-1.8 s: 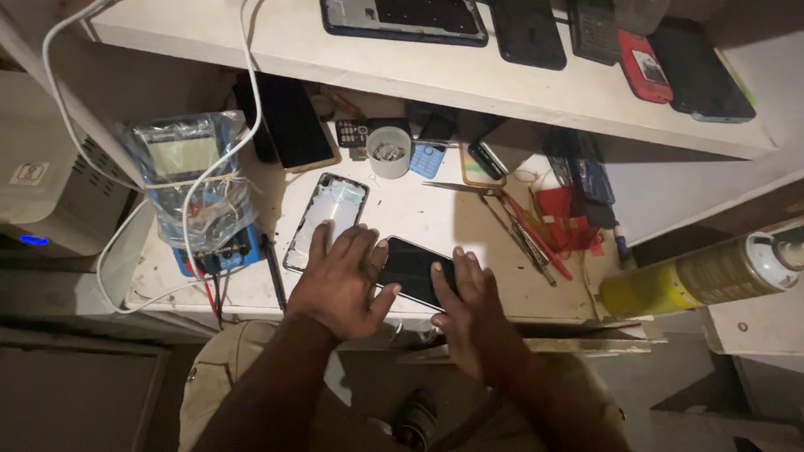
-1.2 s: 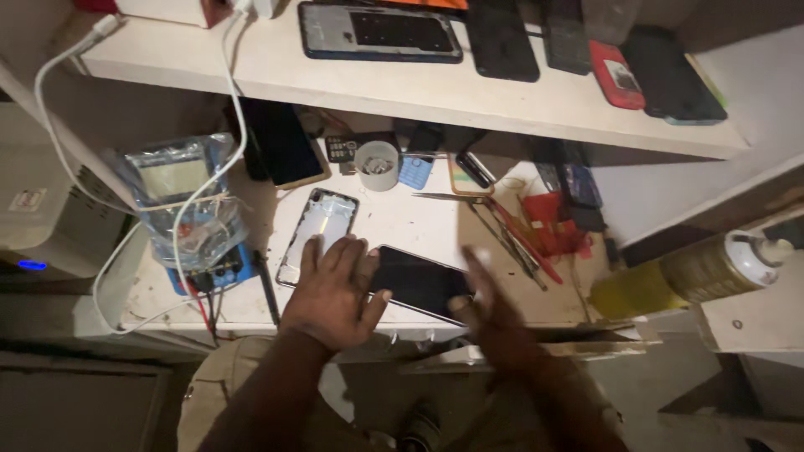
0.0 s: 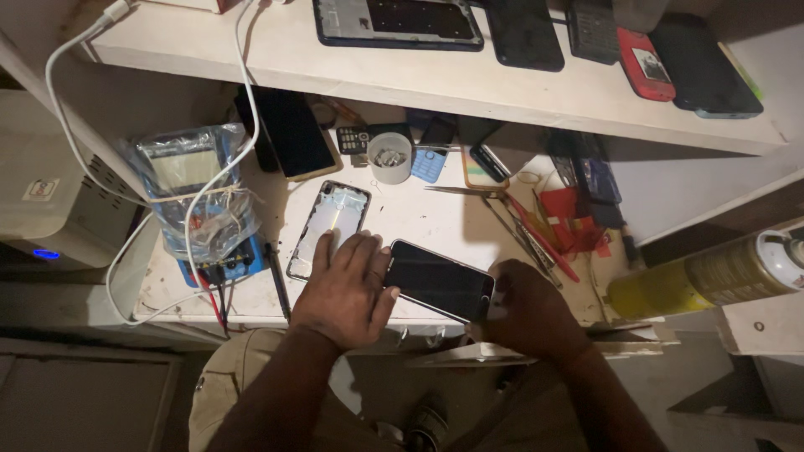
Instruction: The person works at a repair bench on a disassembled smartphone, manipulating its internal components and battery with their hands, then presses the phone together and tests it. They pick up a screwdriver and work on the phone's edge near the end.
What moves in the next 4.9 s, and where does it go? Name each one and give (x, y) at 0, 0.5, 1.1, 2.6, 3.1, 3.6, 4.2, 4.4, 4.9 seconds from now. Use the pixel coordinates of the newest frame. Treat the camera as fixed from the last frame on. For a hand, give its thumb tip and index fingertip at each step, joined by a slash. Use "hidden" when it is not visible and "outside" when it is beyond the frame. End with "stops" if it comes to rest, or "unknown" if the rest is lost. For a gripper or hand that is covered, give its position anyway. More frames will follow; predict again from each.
right hand: (470, 329)/(490, 278) (469, 331)/(488, 277) (466, 338)/(484, 287) (479, 319)/(497, 282) (480, 323)/(498, 286) (478, 324)/(487, 271) (483, 308)/(487, 268) (488, 284)/(494, 273) (496, 265)/(499, 266)

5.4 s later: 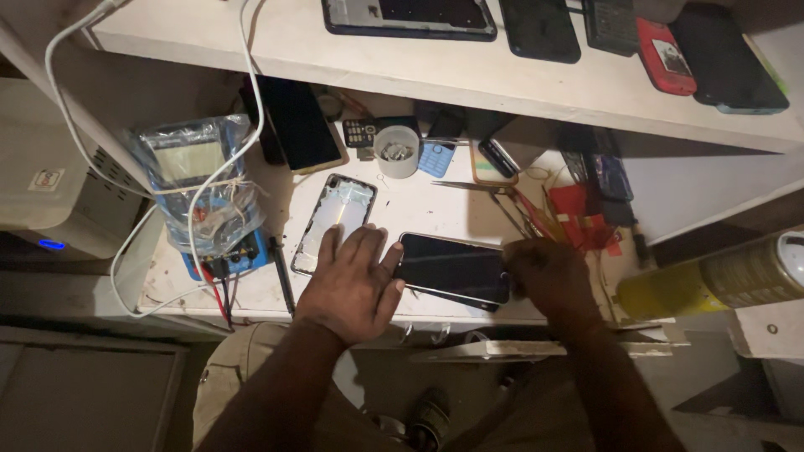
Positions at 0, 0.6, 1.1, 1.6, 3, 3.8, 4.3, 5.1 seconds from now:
left hand: (399, 282)/(393, 244) (401, 282)/(392, 243) (402, 282)/(393, 243) (399, 285)/(389, 244) (393, 284)/(384, 236) (393, 284)/(382, 239) (392, 285)/(382, 240) (395, 280)/(377, 266)
right hand: (509, 255)/(505, 256) (499, 257)/(504, 256) (492, 258)/(509, 266) (493, 263)/(507, 268) (454, 305)/(459, 263) (487, 262)/(475, 248) (464, 291)/(461, 258) (458, 315)/(454, 264)

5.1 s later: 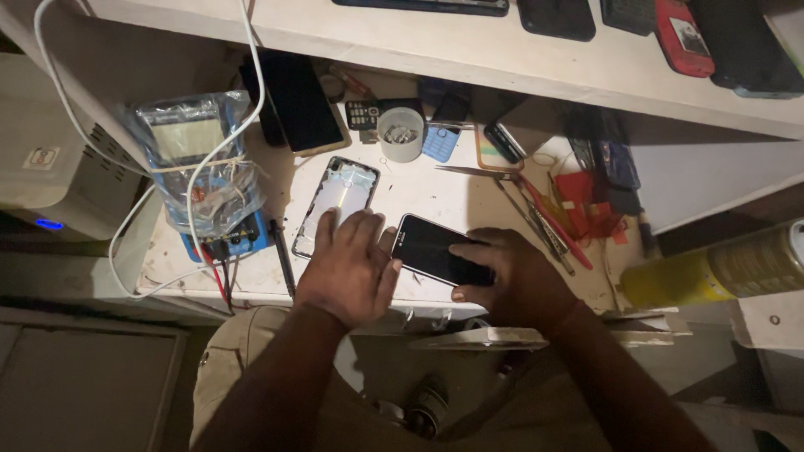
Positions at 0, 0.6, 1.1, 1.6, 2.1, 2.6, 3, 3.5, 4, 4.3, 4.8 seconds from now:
black smartphone with loose screen: (446, 255) (447, 252) (448, 254) (442, 250) (443, 249) (445, 236) (452, 237) (451, 241) (451, 248) (450, 250) (452, 254)
left hand: (396, 266)/(378, 252) (394, 263)/(391, 232) (397, 266)/(390, 224) (415, 266)/(398, 212) (413, 274)/(408, 260) (427, 237)/(434, 249) (410, 207)/(448, 222) (395, 211)/(448, 218) (391, 216)/(436, 211) (393, 215)/(425, 199) (397, 214)/(428, 200)
right hand: (459, 302)/(456, 252) (456, 301)/(455, 240) (464, 296)/(464, 233) (453, 289)/(455, 255) (454, 275)/(456, 238) (454, 270)/(453, 248) (461, 270)/(457, 245) (456, 282)/(471, 231) (454, 292)/(464, 237) stops

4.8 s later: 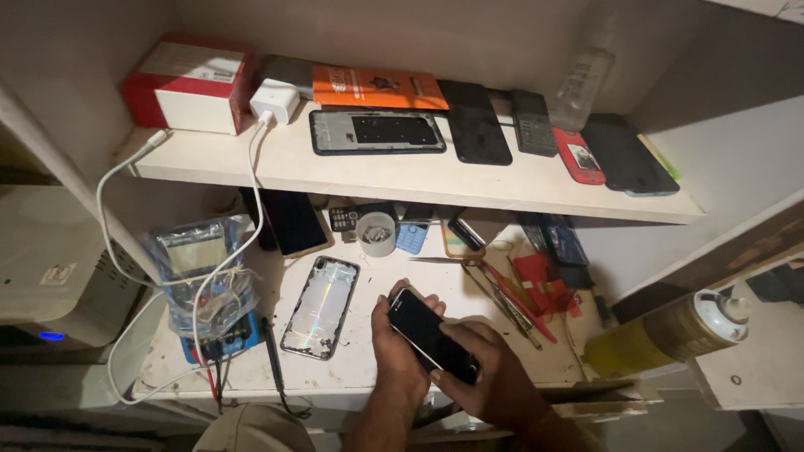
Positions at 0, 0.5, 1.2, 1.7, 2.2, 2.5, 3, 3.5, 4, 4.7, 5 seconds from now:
black smartphone with loose screen: (433, 336) (433, 338) (434, 345) (431, 347) (431, 346) (424, 346) (419, 347) (422, 345) stops
right hand: (438, 377)/(446, 325) (453, 393)/(456, 336) (453, 392)/(460, 340) (453, 400)/(458, 347) (445, 401)/(452, 348) (434, 400)/(440, 350) (432, 400)/(438, 352) (434, 408)/(440, 351) (429, 408)/(439, 351) (436, 398)/(440, 346) (433, 392)/(437, 341)

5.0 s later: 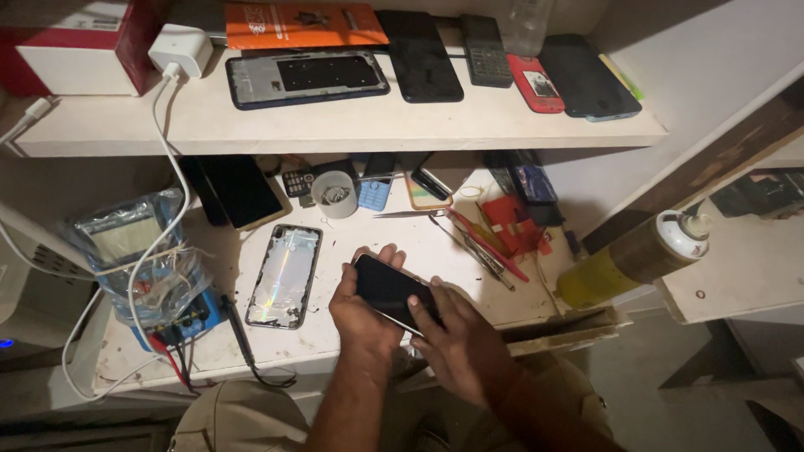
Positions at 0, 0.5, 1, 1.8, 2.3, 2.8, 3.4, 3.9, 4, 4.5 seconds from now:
black smartphone with loose screen: (401, 296) (401, 291) (407, 286) (411, 278) (411, 279) (412, 283) (413, 286) (411, 275) (408, 277) (415, 272)
left hand: (345, 267)/(369, 249) (337, 269)/(364, 251) (352, 251)/(370, 244) (365, 266)/(368, 251) (365, 266)/(372, 256) (360, 266)/(377, 257) (371, 274)/(383, 255) (371, 276)/(376, 261) (380, 277)/(387, 262) (409, 278)/(409, 261)
right hand: (416, 344)/(415, 296) (458, 309)/(464, 275) (451, 311)/(452, 299) (467, 271)/(459, 272) (466, 271)/(462, 266) (457, 274)/(454, 268) (441, 266)/(436, 262) (427, 266)/(425, 259) (435, 267)/(430, 258) (435, 261)/(428, 251)

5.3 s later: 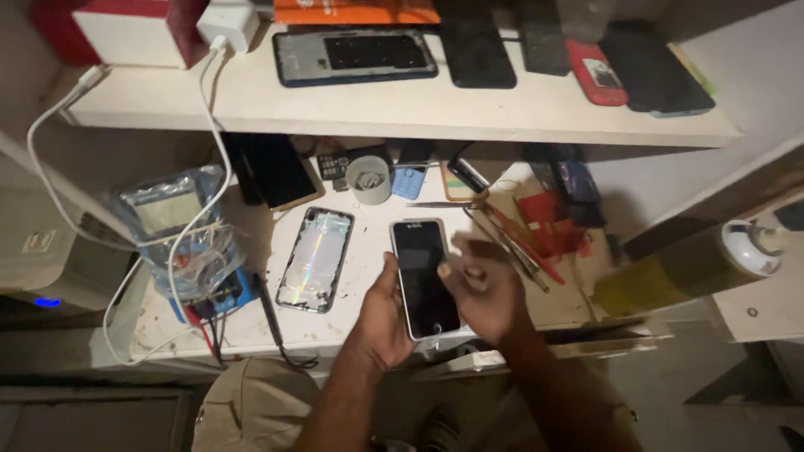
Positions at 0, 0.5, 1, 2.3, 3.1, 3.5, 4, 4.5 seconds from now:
black smartphone with loose screen: (425, 279) (427, 265) (429, 267) (435, 280) (443, 283) (444, 286) (452, 289) (457, 290)
left hand: (387, 255)/(437, 257) (402, 255)/(435, 255) (417, 260)/(427, 242) (435, 264)/(447, 273) (441, 265)/(456, 271) (422, 257)/(453, 280) (456, 293)/(461, 278) (463, 297)/(468, 284)
right hand: (441, 269)/(451, 243) (430, 317)/(443, 271) (448, 312)/(443, 292) (466, 316)/(448, 287) (431, 282)/(430, 221) (429, 262)/(435, 227) (446, 246)/(445, 227) (452, 226)/(454, 224)

